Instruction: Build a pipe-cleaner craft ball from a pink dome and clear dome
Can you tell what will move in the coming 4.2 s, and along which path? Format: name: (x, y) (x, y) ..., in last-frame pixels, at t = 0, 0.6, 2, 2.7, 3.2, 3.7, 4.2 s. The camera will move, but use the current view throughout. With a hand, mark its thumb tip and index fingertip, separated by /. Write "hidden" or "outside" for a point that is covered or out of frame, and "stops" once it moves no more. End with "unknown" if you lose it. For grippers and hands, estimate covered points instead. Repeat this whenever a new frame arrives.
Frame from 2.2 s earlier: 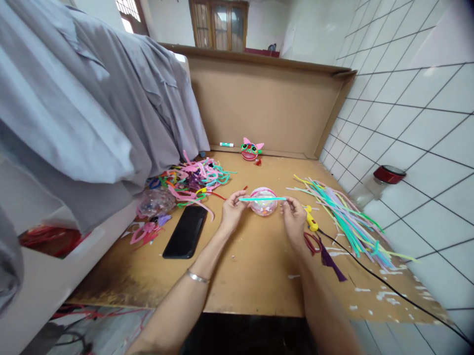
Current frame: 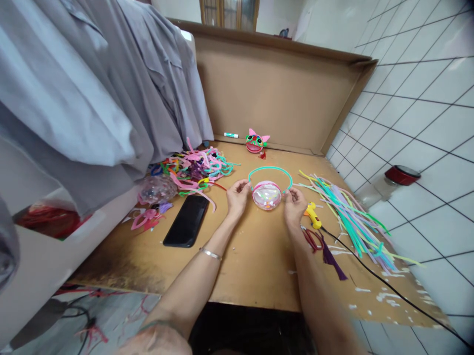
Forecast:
left hand: (251, 184)/(249, 183) (252, 184)/(250, 184) (254, 186)/(252, 186) (252, 186)/(251, 185) (257, 185)/(252, 187) (265, 190)/(260, 190) (265, 189)/(260, 190)
right hand: (287, 191)/(287, 191) (287, 191)/(287, 190) (284, 193)/(284, 193) (287, 192)/(287, 192) (277, 195)/(275, 192) (268, 198)/(271, 199) (267, 199)/(270, 199)

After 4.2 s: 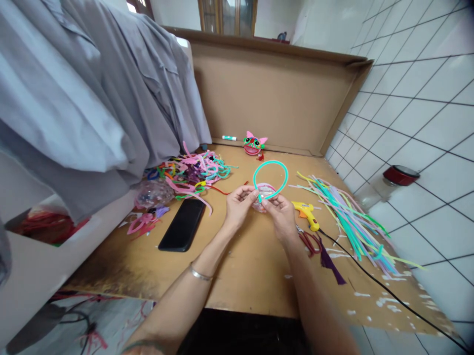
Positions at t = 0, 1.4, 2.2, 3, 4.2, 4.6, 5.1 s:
teal pipe cleaner: (271, 171) (275, 189) (265, 188) (266, 189) (262, 187) stops
left hand: (260, 192)/(255, 193) (255, 200)/(253, 202) (245, 187)/(245, 191) (246, 189)/(244, 193) (243, 185)/(242, 191) (241, 183)/(239, 189) (237, 181)/(235, 186)
right hand: (262, 201)/(265, 201) (288, 191)/(287, 193) (283, 192)/(285, 195) (284, 194)/(287, 196) (278, 199)/(278, 190) (277, 199)/(273, 194) (278, 198)/(278, 194)

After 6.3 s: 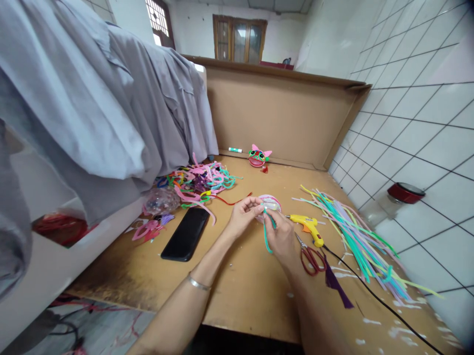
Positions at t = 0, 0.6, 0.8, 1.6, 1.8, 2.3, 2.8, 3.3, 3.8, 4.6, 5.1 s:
teal pipe cleaner: (267, 227) (265, 233) (263, 228) (237, 227) (237, 222) (248, 226) (259, 228) (260, 224) (272, 210) (265, 190) (265, 194)
left hand: (266, 208)/(262, 207) (266, 209)/(263, 208) (264, 207)/(259, 208) (221, 201)/(220, 204) (221, 197)/(219, 200) (228, 202)/(225, 204) (232, 208)/(230, 206) (235, 206)/(232, 205) (248, 202)/(243, 198) (233, 186)/(235, 185) (245, 193)/(247, 191)
right hand: (267, 215)/(260, 213) (264, 215)/(257, 215) (258, 219)/(254, 213) (253, 241)/(248, 230) (254, 246)/(252, 238) (270, 249)/(269, 247) (283, 250)/(283, 249) (288, 245)/(283, 244) (301, 220)/(290, 215) (288, 199)/(281, 201) (289, 200)/(282, 203)

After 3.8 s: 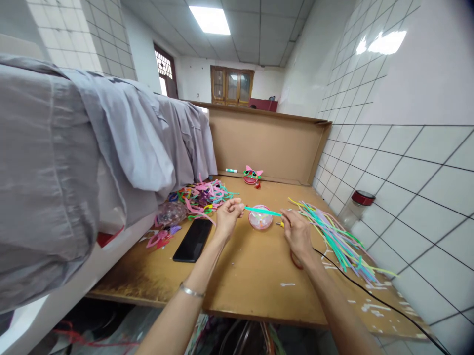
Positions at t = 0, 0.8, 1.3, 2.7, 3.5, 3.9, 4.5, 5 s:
teal pipe cleaner: (263, 211) (258, 200) (258, 203) (260, 205) (260, 207) (260, 213) (262, 218) (263, 218)
left hand: (245, 205)/(241, 204) (233, 197)/(234, 197) (242, 203)/(244, 201) (244, 206)/(243, 211) (245, 207)/(245, 210) (248, 216)/(247, 220) (249, 222)/(250, 225) (252, 223)/(254, 222)
right hand: (284, 217)/(276, 215) (275, 205)/(271, 208) (277, 206)/(272, 210) (277, 207)/(274, 211) (276, 210)/(274, 213) (274, 217)/(271, 220) (277, 223)/(273, 225) (278, 225)/(275, 226)

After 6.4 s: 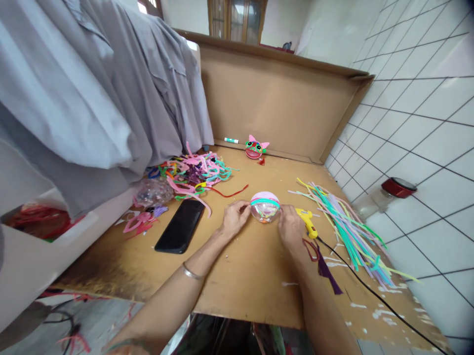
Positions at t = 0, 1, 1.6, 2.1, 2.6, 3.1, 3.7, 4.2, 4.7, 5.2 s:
teal pipe cleaner: (265, 201) (264, 199) (263, 201) (262, 200) (279, 196) (280, 194) (275, 194) (273, 194) (262, 199) (260, 203)
left hand: (249, 207)/(252, 208) (247, 203)/(248, 204) (246, 203)/(247, 206) (247, 202)/(247, 205) (248, 204)/(249, 201) (247, 203)/(249, 201) (253, 205)/(253, 199) (254, 207)/(254, 197) (259, 210)/(254, 205) (249, 198)/(249, 202)

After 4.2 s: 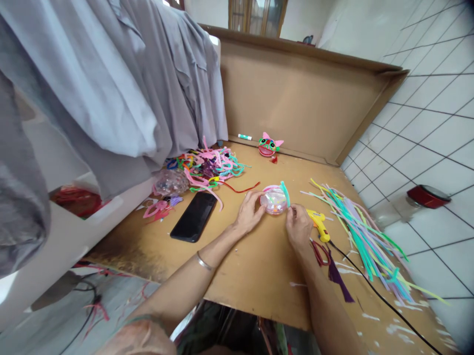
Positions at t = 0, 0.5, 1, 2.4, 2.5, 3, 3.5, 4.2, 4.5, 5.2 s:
teal pipe cleaner: (286, 193) (274, 198) (272, 201) (278, 202) (280, 202) (281, 203) (283, 203) (288, 203) (285, 198) (292, 203)
left hand: (266, 205)/(267, 195) (271, 208)/(266, 202) (263, 196)/(262, 199) (265, 202)/(263, 195) (264, 200)/(264, 196) (258, 192)/(264, 200) (260, 194)/(266, 201) (271, 205)/(270, 205) (267, 199)/(266, 200) (272, 205)/(270, 205)
right hand: (291, 209)/(287, 208) (291, 211)/(289, 215) (294, 211)/(291, 213) (301, 205)/(303, 205) (301, 206)/(304, 205) (303, 206)/(306, 206) (306, 206)/(308, 206) (309, 206)/(310, 207) (303, 204)/(307, 201) (302, 203)/(301, 207)

